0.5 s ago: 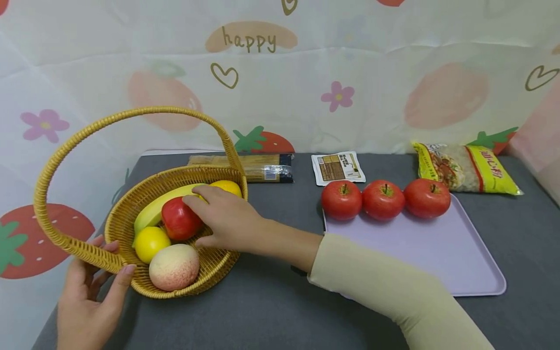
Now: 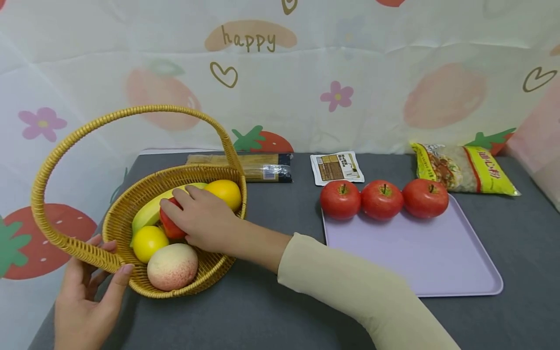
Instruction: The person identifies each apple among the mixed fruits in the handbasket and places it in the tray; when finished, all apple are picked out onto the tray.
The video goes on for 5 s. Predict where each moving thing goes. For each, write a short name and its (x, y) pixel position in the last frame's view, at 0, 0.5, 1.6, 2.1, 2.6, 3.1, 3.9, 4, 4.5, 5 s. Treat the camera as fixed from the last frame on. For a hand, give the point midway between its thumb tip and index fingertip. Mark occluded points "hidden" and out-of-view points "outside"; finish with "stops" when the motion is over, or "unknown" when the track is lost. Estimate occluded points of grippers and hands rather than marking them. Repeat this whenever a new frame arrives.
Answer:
red apple: (178, 219) (178, 217) (179, 213) (185, 208) (197, 213) (210, 212) (247, 213) (255, 214) (280, 215) (302, 218)
right hand: (177, 215) (172, 222) (175, 216) (187, 213) (200, 215) (212, 212) (248, 213) (255, 213) (279, 216) (301, 219)

